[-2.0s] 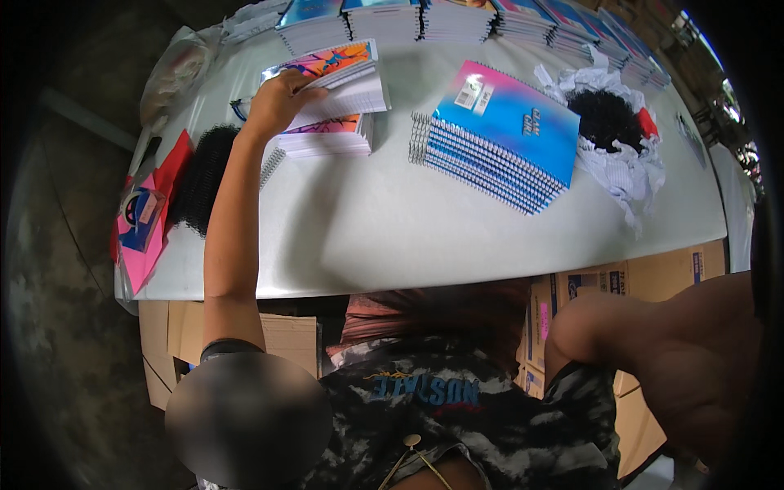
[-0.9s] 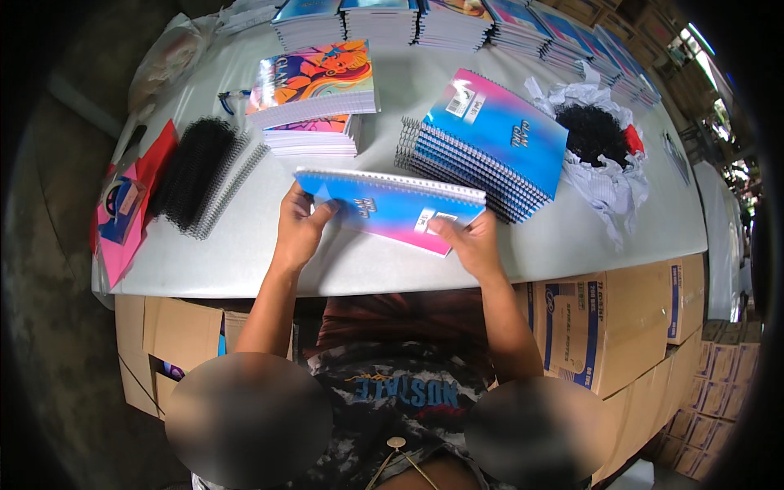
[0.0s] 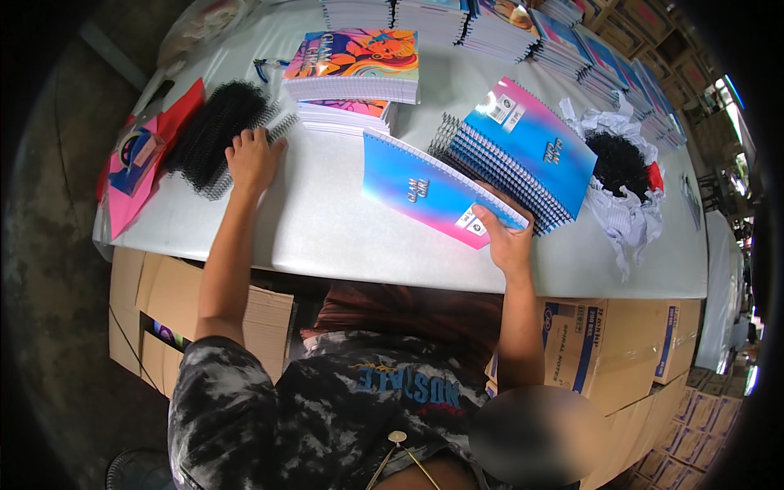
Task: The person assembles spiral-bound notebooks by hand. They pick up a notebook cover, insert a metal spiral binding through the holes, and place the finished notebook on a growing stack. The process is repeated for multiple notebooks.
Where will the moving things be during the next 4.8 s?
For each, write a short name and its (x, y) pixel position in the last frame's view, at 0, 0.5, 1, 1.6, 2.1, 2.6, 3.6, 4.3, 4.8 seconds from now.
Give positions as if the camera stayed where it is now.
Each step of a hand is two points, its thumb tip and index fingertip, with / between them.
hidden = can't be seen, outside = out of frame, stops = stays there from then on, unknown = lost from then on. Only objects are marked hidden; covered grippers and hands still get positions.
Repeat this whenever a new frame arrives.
Glam Girl notebook: (439, 196) (441, 192) (442, 190) (437, 199) (412, 215) (391, 239) (389, 216) (394, 237) (373, 231)
black metal spiral coil: (260, 149) (271, 130) (333, 140) (330, 134) (303, 122) (302, 173) (326, 155) (338, 175) (398, 188)
left hand: (282, 140)/(273, 129) (280, 105)/(284, 105) (352, 134)/(346, 156) (357, 149)/(356, 135) (372, 236)/(362, 166) (344, 195)/(273, 127) (380, 286)/(391, 237) (397, 290)/(402, 205) (376, 209)/(369, 169)
right hand: (475, 211)/(477, 186) (481, 213)/(482, 190) (477, 212)/(482, 190) (469, 218)/(471, 200) (457, 237)/(450, 215) (429, 255)/(423, 233) (418, 243)/(412, 219) (399, 241)/(393, 215) (398, 229)/(405, 164)

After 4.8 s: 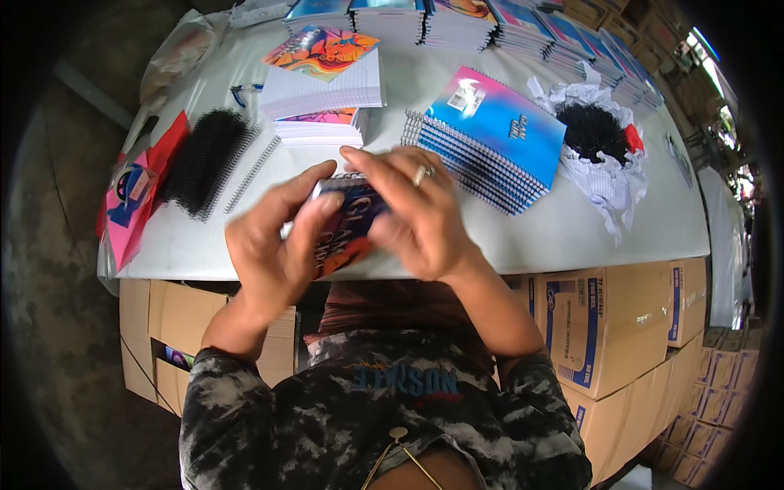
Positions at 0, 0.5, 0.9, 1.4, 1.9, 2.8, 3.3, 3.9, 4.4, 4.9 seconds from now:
Glam Girl notebook: (344, 227) (350, 232) (488, 86) (495, 114) stops
Glam Girl notebook: (322, 66) (322, 66) (322, 66) (322, 66) (313, 55) (326, 69) (324, 137) (317, 156) (366, 179) (373, 189)
black metal spiral coil: (348, 179) (403, 192) (558, 38) (514, 84) stops
blue-handled pliers: (246, 92) (246, 92) (246, 92) (246, 92) (246, 92) (246, 92) (243, 90) (293, 69) stops
left hand: (339, 204)/(329, 170) (337, 183)/(345, 167) (436, 45)/(419, 29) (404, 56)/(381, 24) (317, 91)/(319, 82) (245, 130)/(255, 107) (241, 96)/(229, 92) (263, 65)/(265, 58) (334, 198)/(330, 175) (264, 156)/(258, 149)
right hand: (361, 218)/(360, 159) (352, 189)/(368, 175) (614, 113)/(649, 98) (540, 176)/(553, 159) (409, 197)/(419, 157) (370, 148)/(354, 128) (355, 162)/(356, 152) (351, 163)/(353, 154) (405, 193)/(409, 181) (425, 198)/(423, 188)

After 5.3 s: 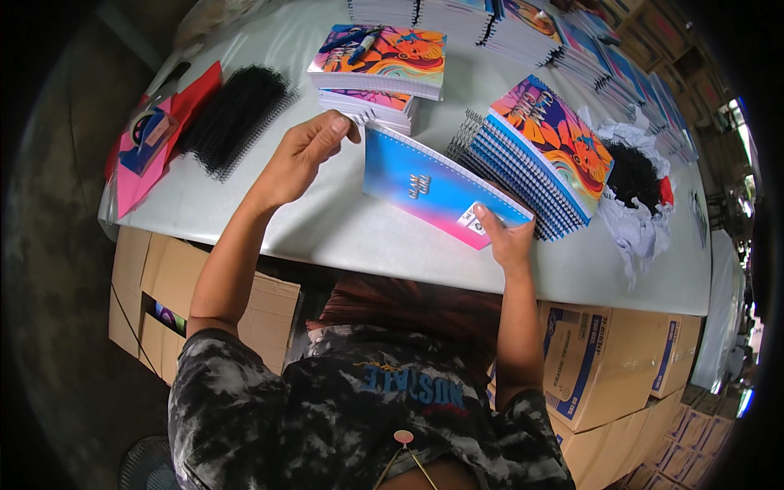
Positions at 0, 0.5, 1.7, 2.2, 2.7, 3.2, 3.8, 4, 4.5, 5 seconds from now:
Glam Girl notebook: (441, 186) (439, 188) (427, 225) (421, 239) (412, 243) (403, 232) (413, 223) (413, 198) (441, 230) (387, 175)
black metal spiral coil: (343, 122) (338, 130) (347, 132) (351, 166) (311, 164) (347, 181) (412, 185) (430, 190) (471, 230) (416, 132)
left hand: (338, 124)/(352, 133) (339, 121)/(339, 145) (366, 216)/(310, 129) (375, 258)/(350, 172) (380, 252)/(361, 166) (383, 263)/(384, 211) (410, 306)/(430, 229) (424, 305)/(446, 257) (426, 234)/(425, 176) (358, 145)/(356, 117)
right hand: (476, 207)/(480, 183) (473, 206)/(475, 185) (460, 246)/(458, 225) (441, 259)/(444, 239) (430, 253)/(432, 230) (426, 250)/(422, 229) (423, 240)/(425, 214) (424, 237)/(427, 206) (399, 271)/(450, 170) (403, 138)/(402, 118)

